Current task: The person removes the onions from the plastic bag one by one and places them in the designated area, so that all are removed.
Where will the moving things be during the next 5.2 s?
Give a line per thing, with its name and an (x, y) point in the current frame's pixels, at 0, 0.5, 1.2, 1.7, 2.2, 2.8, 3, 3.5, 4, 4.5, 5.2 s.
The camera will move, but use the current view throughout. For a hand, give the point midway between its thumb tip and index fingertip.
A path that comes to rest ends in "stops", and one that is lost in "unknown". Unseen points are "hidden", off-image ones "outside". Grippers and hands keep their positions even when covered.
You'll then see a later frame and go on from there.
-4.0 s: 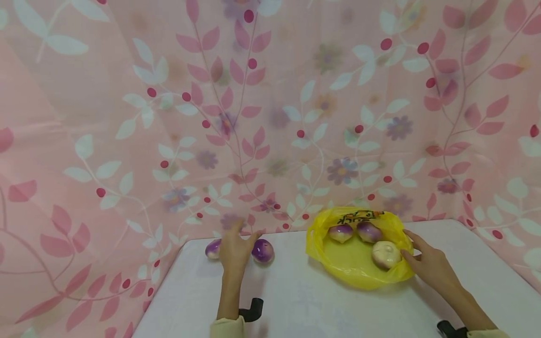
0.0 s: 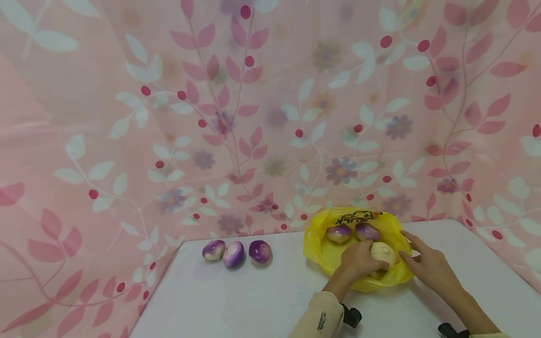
cream-white onion: (382, 254) (370, 249) (351, 243) (337, 242) (325, 248) (302, 257) (293, 261) (280, 272) (265, 277) (258, 277) (257, 279)
left hand: (383, 258) (372, 251) (351, 246) (336, 247) (323, 248) (301, 257) (292, 260) (278, 273) (262, 276) (256, 276) (250, 275)

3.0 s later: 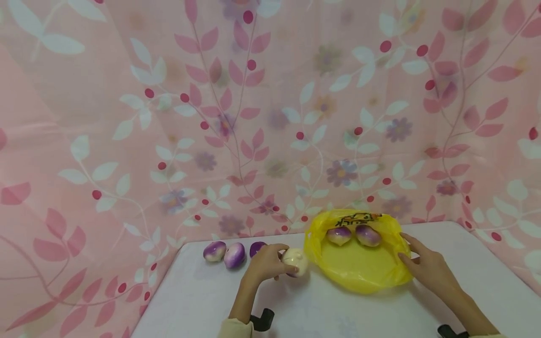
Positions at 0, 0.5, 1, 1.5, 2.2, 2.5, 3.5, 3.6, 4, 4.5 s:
cream-white onion: (294, 262) (281, 273) (265, 277) (259, 278) stops
left hand: (293, 261) (278, 274) (263, 277) (257, 276) (251, 276) (250, 275) (277, 251) (283, 249) (302, 242) (318, 236)

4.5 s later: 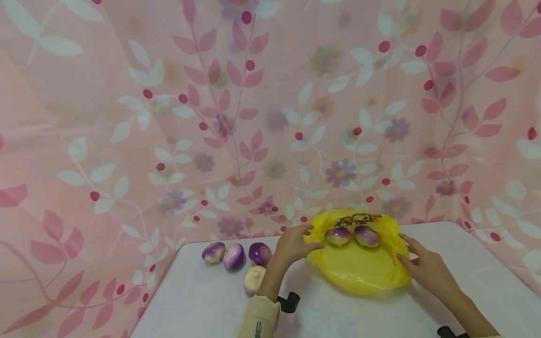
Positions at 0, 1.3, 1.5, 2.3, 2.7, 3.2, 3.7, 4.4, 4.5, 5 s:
purple and white onion: (338, 237) (340, 235) (341, 236) (345, 238) (348, 241) (347, 245) (344, 250) stops
left hand: (318, 237) (343, 241) (344, 241) (349, 244) (355, 245) (354, 249) (349, 251) stops

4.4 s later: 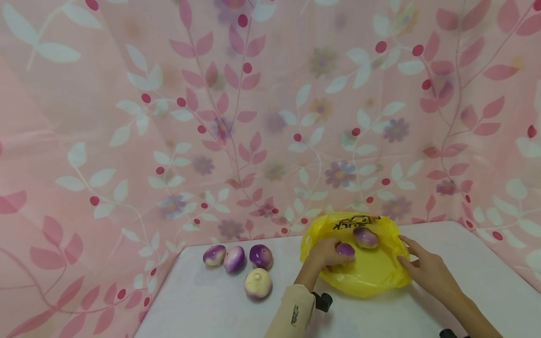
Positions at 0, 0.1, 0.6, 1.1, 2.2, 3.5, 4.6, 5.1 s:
purple and white onion: (344, 252) (345, 252) (345, 251) (337, 249) (305, 246) (257, 254) (227, 279) (226, 285)
left hand: (348, 257) (348, 257) (349, 255) (340, 252) (308, 246) (260, 253) (228, 279) (226, 285)

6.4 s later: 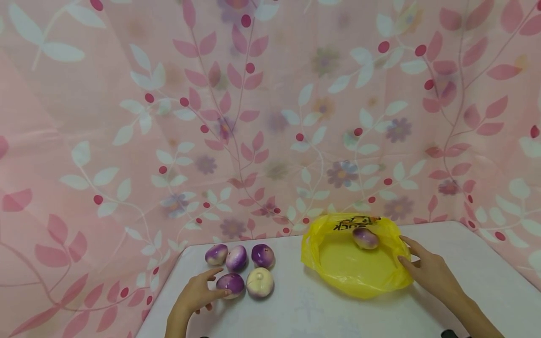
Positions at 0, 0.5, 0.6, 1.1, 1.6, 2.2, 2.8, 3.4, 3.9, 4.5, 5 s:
left hand: (224, 282) (224, 278) (225, 273) (240, 259) (267, 256) (296, 251) (324, 249) (351, 248) (359, 249) (370, 249) (373, 249)

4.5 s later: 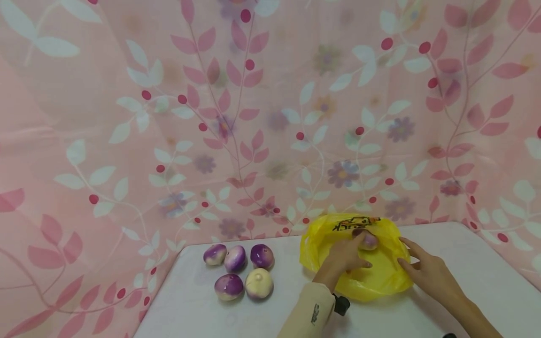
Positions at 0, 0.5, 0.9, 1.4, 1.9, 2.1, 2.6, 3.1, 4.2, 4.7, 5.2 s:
purple and white onion: (366, 239) (366, 240) (367, 242) (368, 245) (366, 247) (366, 247) (366, 246) (366, 246) (362, 249) (354, 246) (341, 246)
left hand: (371, 251) (374, 250) (374, 249) (374, 249) (370, 250) (370, 249) (371, 245) (371, 244) (367, 250) (358, 247) (344, 247)

